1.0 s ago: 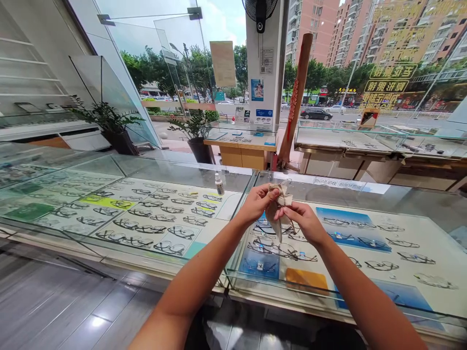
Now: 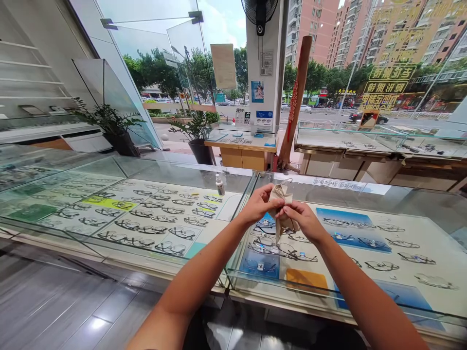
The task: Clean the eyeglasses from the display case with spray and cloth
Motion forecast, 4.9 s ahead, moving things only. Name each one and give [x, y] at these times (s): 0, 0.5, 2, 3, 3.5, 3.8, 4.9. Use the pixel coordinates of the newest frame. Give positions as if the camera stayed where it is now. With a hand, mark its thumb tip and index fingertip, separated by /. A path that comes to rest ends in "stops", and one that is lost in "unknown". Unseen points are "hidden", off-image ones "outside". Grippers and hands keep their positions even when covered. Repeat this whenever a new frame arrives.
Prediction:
beige cleaning cloth: [281, 206] [281, 204] [275, 209] [291, 215] [292, 216] [294, 216] [284, 210]
thin metal-framed eyeglasses: [285, 196] [285, 195] [282, 196] [294, 195] [296, 195] [296, 196] [290, 196]
left hand: [286, 202]/[281, 199] [285, 202]/[283, 198] [284, 196]/[280, 201] [292, 201]/[294, 211] [298, 208]/[298, 214] [295, 208]/[301, 201] [292, 201]/[289, 201]
right hand: [284, 207]/[279, 216] [284, 206]/[280, 213] [283, 209]/[279, 215] [300, 193]/[296, 197] [302, 193]/[298, 198] [301, 194]/[296, 198] [293, 198]/[292, 198]

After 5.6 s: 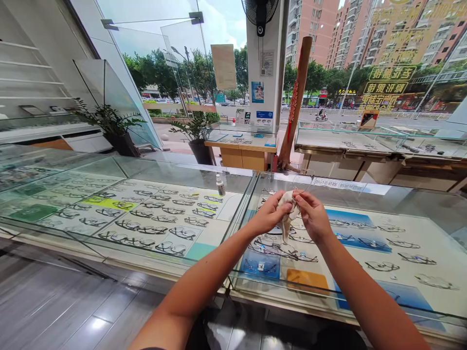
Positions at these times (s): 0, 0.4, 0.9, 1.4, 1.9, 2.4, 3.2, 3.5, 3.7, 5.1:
beige cleaning cloth: [287, 211] [285, 215] [268, 200] [241, 211] stops
thin metal-framed eyeglasses: [293, 196] [292, 197] [302, 194] [298, 193] [285, 193] [284, 196] [287, 189] [292, 150] [295, 138] [297, 147]
left hand: [294, 205]/[291, 205] [290, 199]/[288, 204] [263, 177]/[265, 183] [247, 186]/[248, 194] [268, 192]/[265, 178] [287, 207]/[284, 180] [282, 189]/[269, 172] [286, 147]/[266, 131] [290, 144]/[269, 129] [286, 155]/[273, 140]
right hand: [296, 198]/[294, 196] [293, 200]/[289, 197] [312, 189]/[308, 188] [309, 190]/[305, 192] [295, 197]/[293, 202] [292, 201]/[291, 207] [294, 200]/[301, 183] [304, 159]/[314, 138] [308, 152]/[318, 135] [311, 158]/[322, 143]

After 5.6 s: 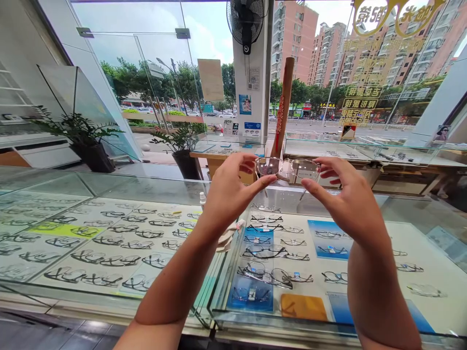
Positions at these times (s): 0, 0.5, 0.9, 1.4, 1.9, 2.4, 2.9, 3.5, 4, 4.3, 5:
thin metal-framed eyeglasses: [287, 168] [285, 168] [286, 167] [287, 168] [286, 167] [284, 161] [280, 161] stops
left hand: [276, 177]/[259, 161] [278, 175]/[257, 160] [278, 176]/[258, 158] [278, 175]/[259, 158] [279, 175]/[259, 158] [276, 169]/[258, 153] [275, 166]/[253, 150] [271, 166]/[250, 146] [270, 170]/[249, 148] [272, 170]/[248, 149] [277, 170]/[255, 149]
right hand: [303, 181]/[311, 164] [304, 179]/[313, 163] [305, 179]/[315, 164] [306, 177]/[315, 162] [305, 178]/[312, 163] [303, 174]/[309, 157] [299, 173]/[307, 158] [297, 171]/[305, 154] [311, 160]/[307, 152] [310, 157]/[305, 151] [316, 156]/[310, 160]

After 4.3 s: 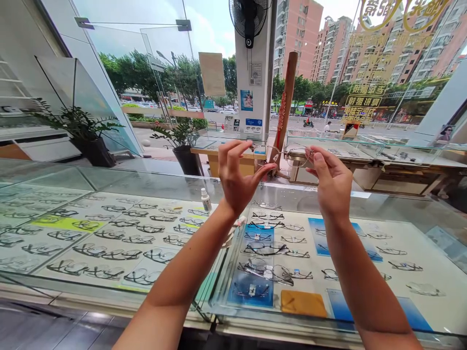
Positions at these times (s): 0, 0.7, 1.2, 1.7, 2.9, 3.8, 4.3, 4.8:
thin metal-framed eyeglasses: [281, 154] [284, 155] [282, 157] [283, 159] [278, 175] [282, 159] [275, 210] [271, 226]
left hand: [275, 167]/[252, 144] [281, 166]/[259, 145] [277, 170]/[256, 145] [280, 171]/[263, 148] [288, 188]/[280, 157] [289, 173]/[286, 176] [269, 220]/[268, 224] [267, 233]/[267, 235]
right hand: [316, 154]/[310, 147] [321, 153]/[314, 158] [319, 157]/[315, 159] [322, 159]/[315, 156] [292, 180]/[289, 184] [289, 179]/[280, 171] [303, 189]/[311, 206] [299, 199]/[310, 216]

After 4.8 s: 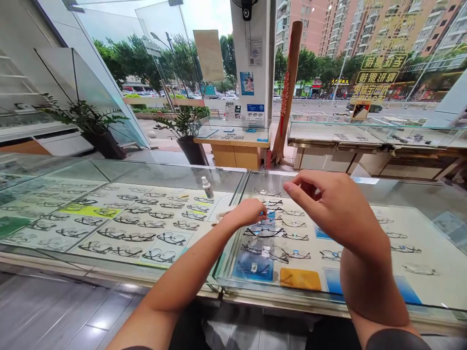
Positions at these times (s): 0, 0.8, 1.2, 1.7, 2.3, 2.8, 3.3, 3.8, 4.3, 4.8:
thin metal-framed eyeglasses: [269, 211] hidden hidden hidden hidden hidden hidden hidden hidden [261, 205]
black-framed eyeglasses: hidden [272, 205] [266, 194] [269, 195] [267, 194] [269, 192] [256, 190] [269, 197] [274, 199] [281, 195]
left hand: [264, 218]/[264, 219] [267, 208]/[267, 209] [269, 191]/[266, 194] [272, 196]/[268, 197] [270, 194]/[265, 196] [271, 195]/[267, 196] [259, 181]/[255, 183] [274, 198]/[269, 200] [274, 197]/[276, 200] [214, 174]/[205, 168]
right hand: [283, 184]/[296, 201] [290, 190]/[294, 201] [273, 199]/[273, 202] [274, 198]/[274, 202] [302, 185]/[301, 183] [279, 198]/[275, 192] [280, 199]/[280, 203] [268, 203]/[266, 200] [273, 199]/[271, 199] [280, 195]/[276, 198]

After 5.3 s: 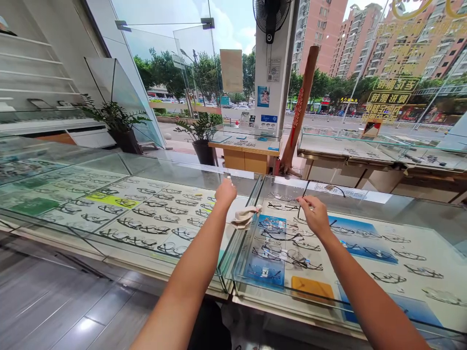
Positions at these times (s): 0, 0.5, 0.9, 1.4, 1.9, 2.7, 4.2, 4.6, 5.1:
beige cleaning cloth: [245, 217] [245, 217] [245, 217] [245, 217] [245, 217] [245, 217] [245, 217] [251, 205] hidden
black-framed eyeglasses: [304, 195] [301, 196] [297, 202] [291, 207] [301, 201] [304, 199] [303, 199] [304, 198] [301, 201]
small spray bottle: [228, 181] [264, 186] [267, 190] [277, 196] [281, 202] [277, 194] [243, 184] stops
left hand: [239, 184]/[230, 183] [270, 179]/[271, 181] [266, 172]/[268, 198] [285, 189]/[273, 206] [292, 200]/[277, 213] [282, 188]/[275, 205] [253, 216]/[252, 209] [257, 189]/[254, 195] unknown
right hand: [300, 199]/[295, 202] [297, 200]/[291, 204] [293, 202]/[286, 208] [288, 207]/[279, 214] [299, 197]/[290, 200] [302, 195]/[292, 196] [301, 195]/[293, 197] [302, 196]/[293, 197] [298, 198]/[290, 201]

